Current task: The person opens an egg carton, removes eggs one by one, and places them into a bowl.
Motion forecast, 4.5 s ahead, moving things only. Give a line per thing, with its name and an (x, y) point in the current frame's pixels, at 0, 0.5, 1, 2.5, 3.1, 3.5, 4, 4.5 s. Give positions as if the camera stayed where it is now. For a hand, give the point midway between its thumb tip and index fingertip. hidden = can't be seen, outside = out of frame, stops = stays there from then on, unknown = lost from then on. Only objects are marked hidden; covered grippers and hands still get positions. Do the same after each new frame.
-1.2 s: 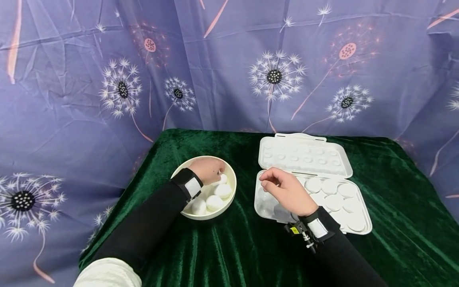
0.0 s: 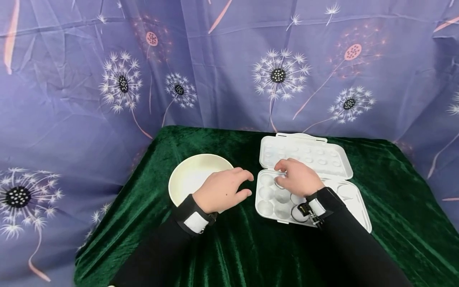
white egg: (281, 182) (281, 181) (282, 180) (256, 184) (228, 171) (214, 169) stops
left hand: (254, 186) (258, 190) (259, 187) (260, 185) (231, 171) (218, 168) (216, 168) (216, 172)
right hand: (279, 175) (283, 182) (282, 178) (262, 179) (264, 178) (261, 182) (261, 185) (262, 187)

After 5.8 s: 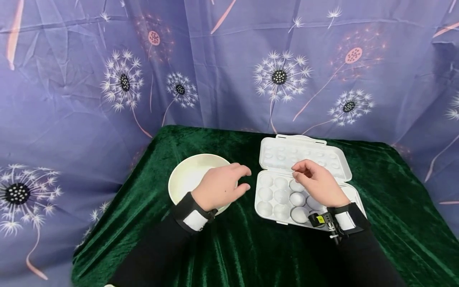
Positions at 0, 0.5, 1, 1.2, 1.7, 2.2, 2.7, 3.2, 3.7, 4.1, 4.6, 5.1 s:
white egg: (296, 185) (296, 185) (295, 185) (296, 185) (278, 183) (264, 186) (259, 189) (240, 178) (210, 167) hidden hidden hidden
left hand: (252, 180) (264, 197) (264, 198) (264, 196) (267, 190) (269, 188) (264, 188) (245, 179) (216, 167) (206, 160) (205, 170) (207, 165)
right hand: (295, 172) (294, 177) (295, 185) (295, 183) (280, 180) (267, 182) (262, 184) (266, 182) (268, 184) (268, 187) (270, 188) (272, 190)

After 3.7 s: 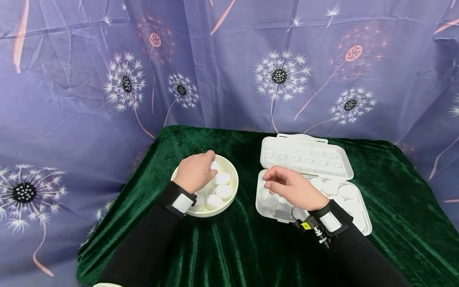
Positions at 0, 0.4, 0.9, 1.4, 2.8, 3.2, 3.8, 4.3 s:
white egg: (211, 166) hidden hidden hidden (200, 174) stops
white egg: (298, 198) (298, 198) (298, 198) (298, 198) (298, 198) (298, 196) (285, 190) (271, 191)
left hand: (216, 166) (207, 159) (206, 169) (208, 164) (264, 194) (266, 197) (271, 194) (274, 194)
right hand: (268, 183) (268, 186) (270, 187) (272, 188) (297, 192) (297, 196) (287, 187) (272, 187)

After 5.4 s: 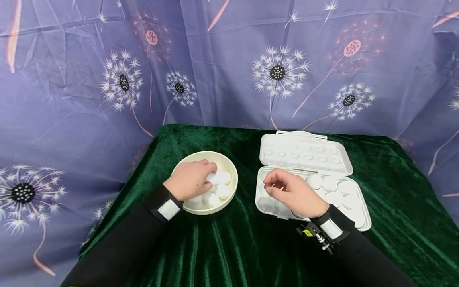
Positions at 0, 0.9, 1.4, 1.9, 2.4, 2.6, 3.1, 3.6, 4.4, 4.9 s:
white egg: (209, 175) (192, 176) (193, 180) (191, 180) stops
white egg: (314, 182) (314, 182) (314, 182) (314, 182) (314, 182) (314, 182) (314, 182) (313, 183) (313, 181) (287, 182)
left hand: (215, 180) (194, 176) (193, 177) (206, 173) (231, 186) (243, 192) (266, 196) (267, 197) (267, 194) (272, 191)
right hand: (268, 188) (271, 189) (273, 190) (274, 189) (292, 182) (303, 183) (314, 176) (313, 179) (312, 180) (290, 180)

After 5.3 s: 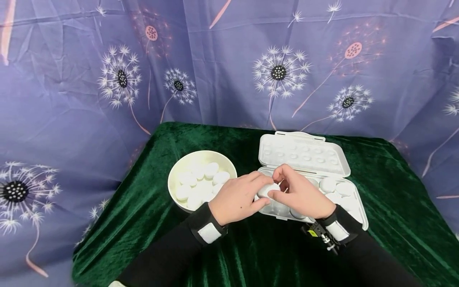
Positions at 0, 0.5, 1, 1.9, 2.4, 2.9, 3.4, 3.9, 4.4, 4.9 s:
white egg: (269, 191) (262, 191) (246, 187) (221, 166) stops
white egg: (328, 184) (328, 184) (328, 184) (328, 184) (328, 184) (328, 184) (328, 184) (328, 183) (327, 184) (305, 180)
left hand: (273, 192) (266, 192) (249, 187) (226, 166) (224, 164) (256, 179) (270, 191) (268, 192) (266, 193) (266, 189)
right hand: (275, 187) (265, 188) (268, 183) (273, 188) (274, 189) (284, 189) (320, 178) (325, 182) (328, 182) (306, 179)

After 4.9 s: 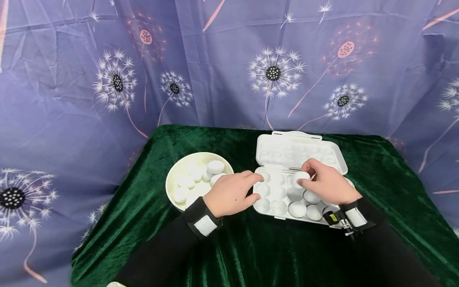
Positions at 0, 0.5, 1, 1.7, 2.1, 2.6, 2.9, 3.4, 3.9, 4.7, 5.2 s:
white egg: (301, 179) (269, 185) (259, 186) (213, 159) (203, 160) stops
white egg: (343, 186) (343, 186) (343, 186) (343, 186) (343, 186) (343, 186) (343, 186) (343, 186) (343, 186) (340, 186) (310, 177)
left hand: (263, 188) (270, 186) (265, 185) (218, 159) (208, 160) (208, 158) (223, 159) (252, 184) (261, 197) (254, 195) (259, 191)
right hand: (303, 178) (275, 183) (263, 183) (264, 184) (265, 187) (268, 187) (271, 188) (302, 180) (346, 176) (341, 185) (310, 178)

